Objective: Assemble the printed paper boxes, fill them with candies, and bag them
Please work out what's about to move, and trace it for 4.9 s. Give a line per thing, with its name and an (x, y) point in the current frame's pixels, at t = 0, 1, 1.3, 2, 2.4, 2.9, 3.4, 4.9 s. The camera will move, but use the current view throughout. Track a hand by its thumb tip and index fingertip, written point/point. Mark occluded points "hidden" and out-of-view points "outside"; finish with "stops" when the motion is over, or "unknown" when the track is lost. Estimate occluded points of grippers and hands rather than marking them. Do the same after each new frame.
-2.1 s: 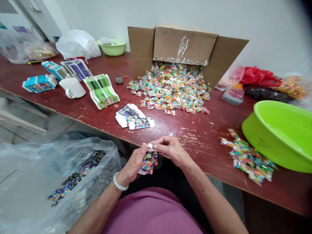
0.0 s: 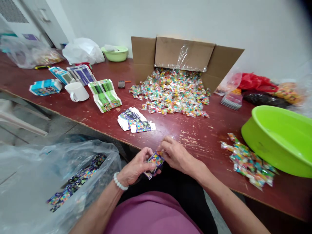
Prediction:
purple printed paper box: (154, 163) (151, 163) (150, 161) (150, 162) (150, 159) (150, 161) (149, 160) hidden
purple printed paper box: (143, 127) (143, 127) (143, 127) (143, 127) (143, 127) (143, 127) (143, 127) (146, 141)
left hand: (158, 164)/(153, 158) (151, 145)/(159, 152) (148, 144)/(157, 148) (149, 144)/(155, 149) (145, 141)/(156, 146) (149, 141)/(158, 145) (150, 144)/(154, 144) (130, 141)/(131, 136)
right hand: (164, 151)/(158, 152) (158, 153)/(153, 146) (157, 150)/(158, 141) (156, 150)/(156, 153) (154, 148)/(153, 144) (153, 151)/(153, 149) (147, 167)/(148, 148) (153, 134)/(152, 136)

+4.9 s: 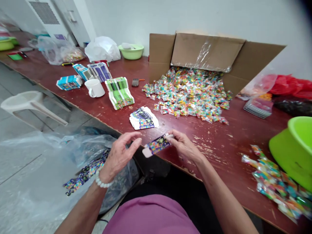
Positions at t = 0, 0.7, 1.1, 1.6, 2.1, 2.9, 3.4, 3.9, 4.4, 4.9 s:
purple printed paper box: (158, 144) (153, 163) (160, 155) (159, 169) (159, 170) (158, 167) (155, 177) (140, 176) (153, 167) (155, 167)
yellow wrapped candy: hidden hidden hidden hidden hidden hidden (174, 112) (169, 133) (161, 160) hidden
left hand: (142, 142)/(143, 137) (165, 164)/(162, 165) (160, 156)/(150, 139) (158, 157)/(158, 154) (157, 150)/(164, 151) (157, 146)/(164, 146) (158, 172)/(157, 166) (145, 185)/(145, 176) (156, 175)/(161, 162) (157, 177)/(163, 163)
right hand: (166, 137)/(164, 139) (160, 156)/(158, 153) (164, 146)/(166, 138) (164, 151)/(165, 152) (165, 153)/(163, 154) (163, 156)/(159, 158) (173, 118)/(173, 113) (175, 131)/(173, 133) (165, 155)/(164, 159) (161, 160)/(159, 164)

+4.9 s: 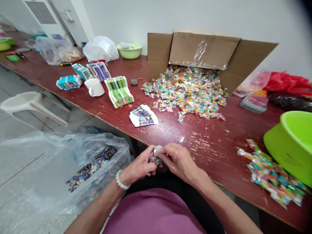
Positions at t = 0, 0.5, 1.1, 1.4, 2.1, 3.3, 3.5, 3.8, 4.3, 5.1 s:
purple printed paper box: (155, 159) (153, 162) (153, 163) (152, 164) (125, 155) (89, 158) stops
purple printed paper box: hidden hidden hidden hidden hidden (152, 136) (153, 150) (154, 148) (159, 145) (156, 156)
left hand: (157, 169)/(162, 157) (156, 147)/(159, 149) (155, 145)/(162, 145) (153, 144)/(163, 145) (123, 140)/(127, 139) (150, 136)/(151, 134) (157, 151)/(165, 151) (164, 152)/(162, 151) (160, 147)/(150, 132) (157, 147)/(153, 136)
right hand: (161, 153)/(158, 157) (156, 153)/(157, 150) (156, 153)/(157, 155) (156, 153)/(155, 156) (136, 163)/(139, 138) (158, 123)/(159, 124) (156, 130)/(157, 131) (161, 139)/(157, 134) (163, 138)/(164, 133) (161, 142)/(161, 143)

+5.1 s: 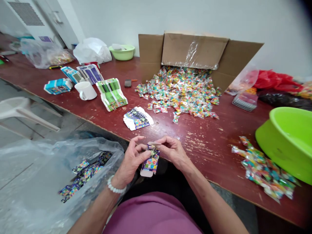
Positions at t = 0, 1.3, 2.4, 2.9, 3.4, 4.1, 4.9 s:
purple printed paper box: (151, 161) (152, 162) (153, 163) (150, 163) (149, 165) (145, 165) hidden
left hand: (152, 152)/(147, 140) (154, 150)/(155, 148) (159, 172)/(159, 157) (150, 149)/(158, 152) (149, 145)/(156, 154) (147, 146)/(153, 143) (117, 144)/(116, 139)
right hand: (155, 146)/(155, 146) (166, 126)/(165, 122) (158, 149)/(155, 140) (158, 151)/(156, 144) (154, 155)/(150, 156) (145, 162)/(146, 155) (149, 123)/(152, 123)

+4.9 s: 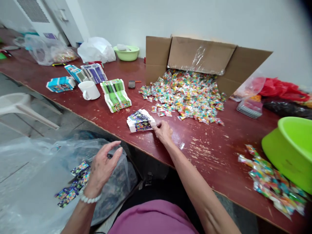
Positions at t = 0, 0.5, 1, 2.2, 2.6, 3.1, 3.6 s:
purple printed paper box: (143, 125) (153, 155) (160, 163) (166, 173) (166, 173) (163, 176) (162, 176)
left hand: (121, 149)/(120, 142) (144, 148)/(150, 147) (170, 170)/(166, 169) (164, 160)/(164, 159) (164, 160)/(157, 146) (159, 152)/(168, 154) (161, 153)/(166, 148)
right hand: (153, 127)/(156, 127) (164, 141)/(165, 140) (160, 161)/(157, 157) (167, 157)/(168, 156) (168, 156)/(169, 144) (166, 158)/(165, 157) (166, 163)/(163, 165)

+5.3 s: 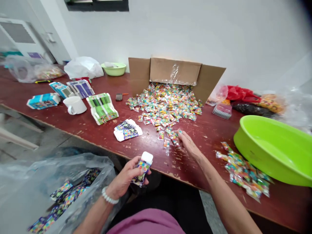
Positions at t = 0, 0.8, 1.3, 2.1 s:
purple printed paper box: (142, 171) (150, 170) (145, 173) (143, 176)
green wrapped candy: (167, 146) (159, 164) hidden hidden
left hand: (146, 170)/(147, 163) (153, 177)/(157, 171) (144, 157)/(154, 163) (145, 159)/(152, 158)
right hand: (178, 132)/(174, 135) (162, 163)/(161, 164) (157, 159)/(158, 151) (149, 167)/(150, 165)

